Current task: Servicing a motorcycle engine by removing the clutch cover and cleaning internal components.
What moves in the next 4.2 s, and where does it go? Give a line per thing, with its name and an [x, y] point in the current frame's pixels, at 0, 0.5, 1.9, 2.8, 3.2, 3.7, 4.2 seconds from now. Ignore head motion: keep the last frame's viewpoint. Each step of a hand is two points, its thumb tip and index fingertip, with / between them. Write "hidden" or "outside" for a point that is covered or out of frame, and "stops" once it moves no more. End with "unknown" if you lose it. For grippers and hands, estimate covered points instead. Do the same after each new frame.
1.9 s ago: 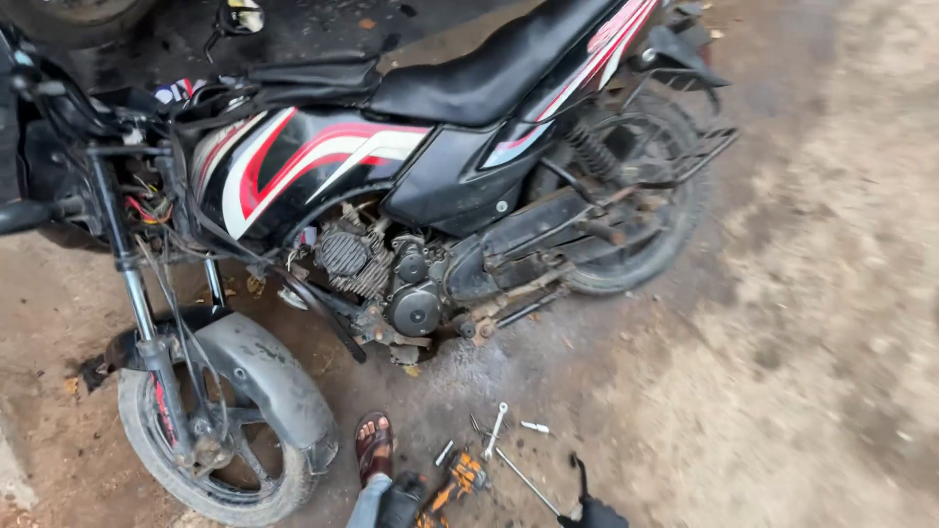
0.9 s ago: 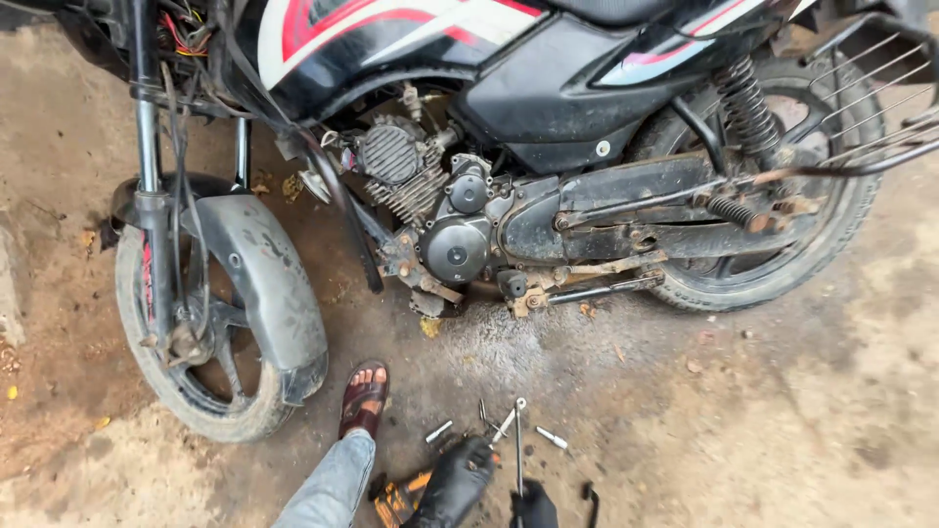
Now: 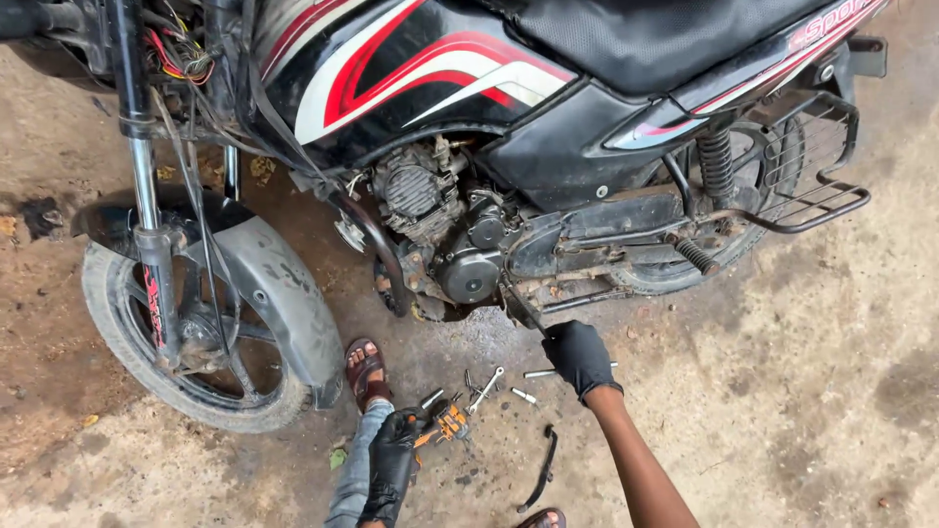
metal T-handle socket wrench: [546, 334] [549, 336] [554, 363] [549, 361] [561, 356] [562, 356] [553, 371]
left hand: [417, 426]/[422, 424] [456, 415]/[455, 408] [469, 383]/[466, 377] [516, 315]/[520, 312] [513, 311]/[516, 313] [521, 309]/[515, 302] [529, 311]/[516, 300]
right hand: [545, 345]/[546, 338] [551, 342]/[552, 343] [555, 374]/[556, 380] [552, 344]/[543, 358] [566, 337]/[549, 348] [565, 337]/[551, 349] [558, 356]/[546, 363]

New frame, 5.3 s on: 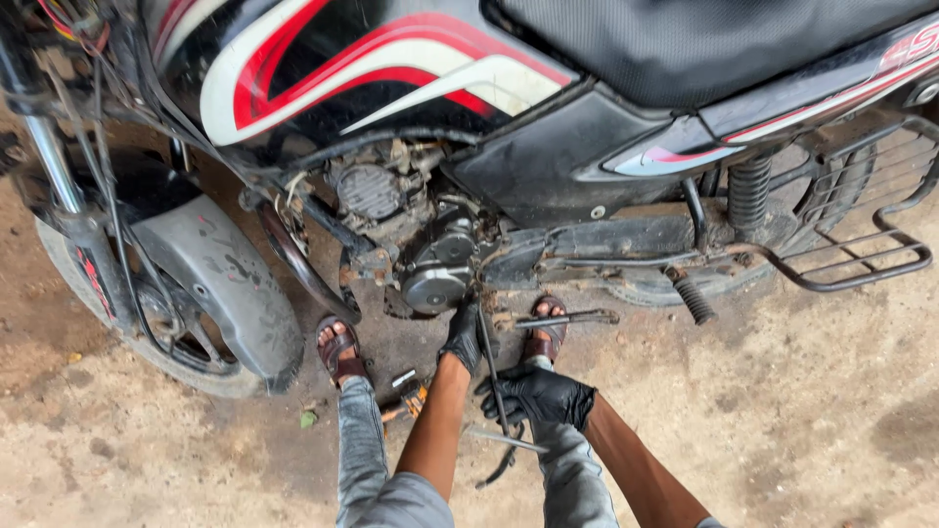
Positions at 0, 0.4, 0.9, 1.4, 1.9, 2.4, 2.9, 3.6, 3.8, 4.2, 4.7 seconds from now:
metal T-handle socket wrench: [494, 381] [500, 370] [499, 388] [540, 378] [510, 323] [514, 300] [503, 300] [498, 281] [501, 280] [496, 284] [514, 295]
left hand: [473, 296]/[484, 313] [470, 285]/[477, 301] [470, 283]/[476, 290] [467, 295]/[479, 309] [444, 402]/[436, 413] [479, 310]/[477, 303] [504, 263]/[513, 269] [502, 304]/[503, 292] [507, 313]/[507, 303] [506, 315]/[519, 313] [489, 354]/[491, 357]
right hand: [497, 383]/[484, 391] [503, 367]/[489, 372] [491, 394]/[491, 405] [535, 400]/[527, 405] [505, 341]/[502, 348] [526, 305]/[513, 315] [516, 330]/[513, 345] [503, 355]/[501, 344] [502, 358]/[498, 346] [510, 378]/[505, 368] [528, 351]/[544, 359]

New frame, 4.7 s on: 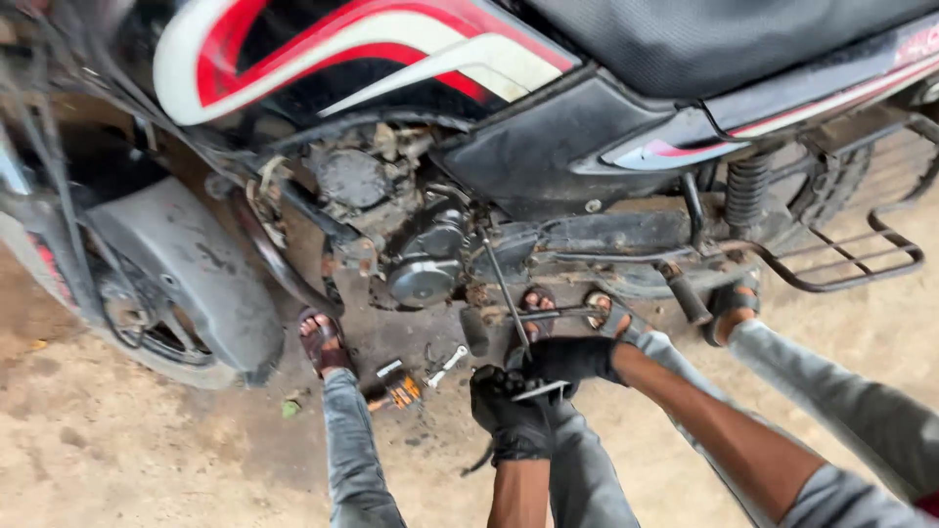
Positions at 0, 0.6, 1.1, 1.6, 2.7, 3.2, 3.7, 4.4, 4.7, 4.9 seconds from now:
left hand: [491, 375]/[494, 379] [452, 366]/[458, 363] [502, 276]/[495, 286] [501, 268]/[493, 284] [494, 272]/[502, 276] [491, 277]/[506, 279] [497, 272]/[502, 279] [508, 292]/[515, 294] [524, 291]/[531, 296] [523, 284]/[532, 291]
right hand: [532, 376]/[550, 382] [531, 342]/[512, 341] [512, 347]/[503, 347] [515, 337]/[499, 339] [512, 332]/[496, 338] [513, 343]/[489, 343] [508, 335]/[491, 340] [518, 359]/[502, 358] [537, 355]/[522, 356] [534, 352]/[516, 360]

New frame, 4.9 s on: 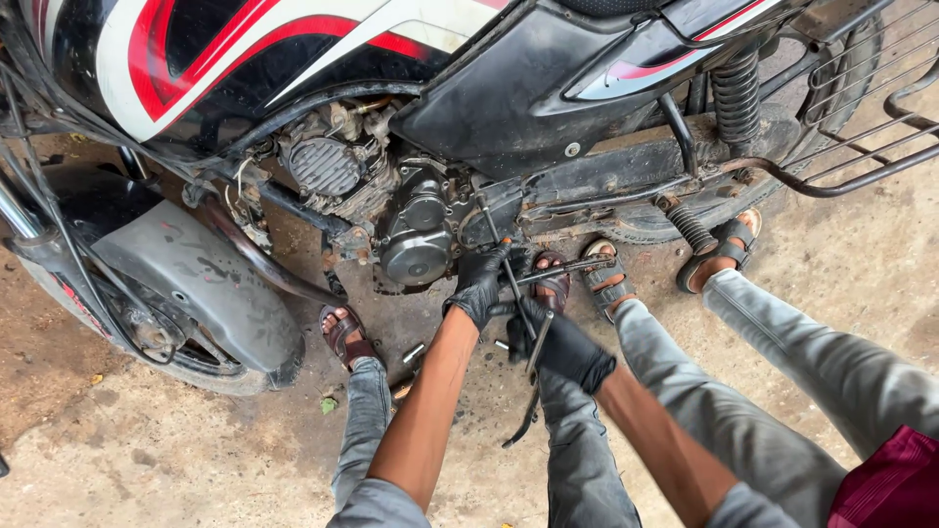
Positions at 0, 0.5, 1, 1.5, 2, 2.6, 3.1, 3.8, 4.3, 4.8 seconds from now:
metal T-handle socket wrench: [511, 274] [509, 273] [510, 280] [512, 273] [526, 282] [522, 283] [526, 283] [524, 290] [521, 284] [526, 282]
left hand: [508, 243]/[519, 250] [537, 299]/[538, 314] [545, 352]/[545, 362] [487, 278]/[499, 283] [523, 247]/[527, 252] [501, 230]/[505, 228] [501, 225]/[503, 220] [496, 222]/[486, 203] [483, 206]/[498, 207] [494, 211]/[494, 197]
right hand: [520, 306]/[504, 316] [521, 328]/[524, 303] [542, 328]/[533, 330] [511, 303]/[515, 297] [532, 345]/[531, 350] [537, 367]/[569, 343] [547, 365]/[557, 346] [553, 349]/[543, 334] [545, 352]/[558, 333] [555, 356]/[559, 338]

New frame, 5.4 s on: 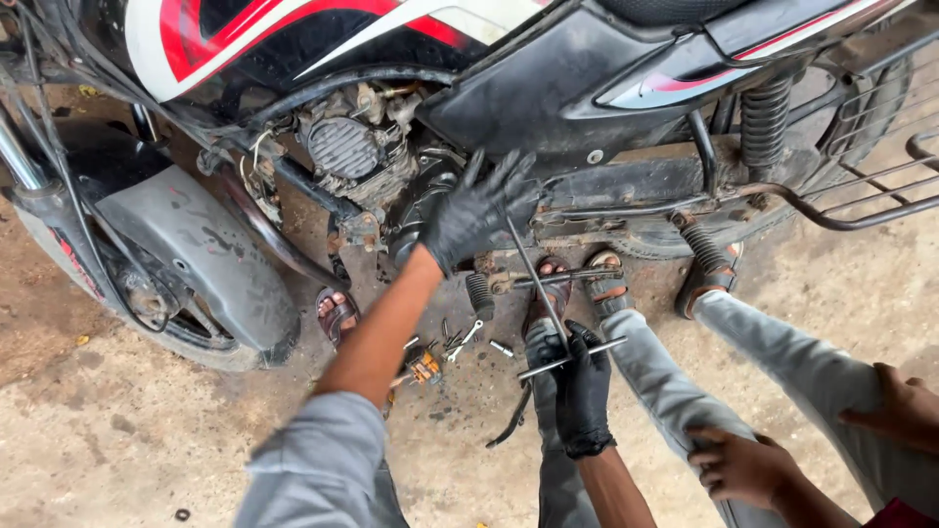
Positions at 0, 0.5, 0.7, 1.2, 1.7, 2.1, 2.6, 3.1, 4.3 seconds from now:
left hand: [519, 214]/[532, 151] outside unknown
right hand: [579, 334]/[571, 323] [583, 337]/[573, 326] [586, 335]/[576, 326] [585, 332]/[573, 324] [581, 333]/[570, 325] [579, 332]/[568, 326] [581, 335]/[571, 326] [549, 356]/[545, 350] [573, 387]/[545, 382]

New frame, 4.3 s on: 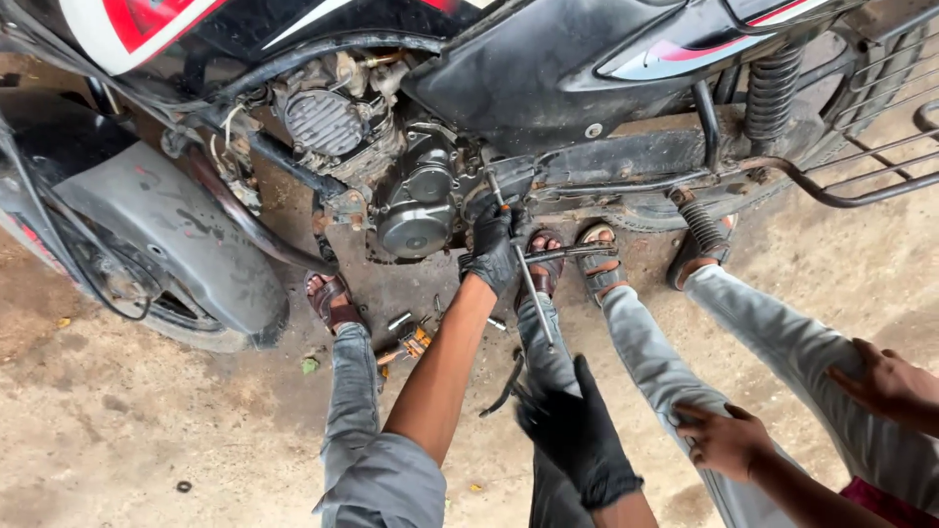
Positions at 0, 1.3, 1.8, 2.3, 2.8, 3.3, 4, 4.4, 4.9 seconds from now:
left hand: [508, 209]/[516, 209] [493, 198]/[499, 200] [494, 196]/[504, 196] [495, 181]/[502, 185] [492, 183]/[503, 191] [495, 186]/[492, 186] stops
right hand: [577, 365]/[547, 360] [570, 358]/[543, 340] [560, 346]/[566, 330] [539, 327]/[580, 295] [528, 362]/[533, 329] [586, 346]/[599, 331] [544, 340]/[548, 324] [560, 354]/[550, 349] [575, 345]/[541, 353]

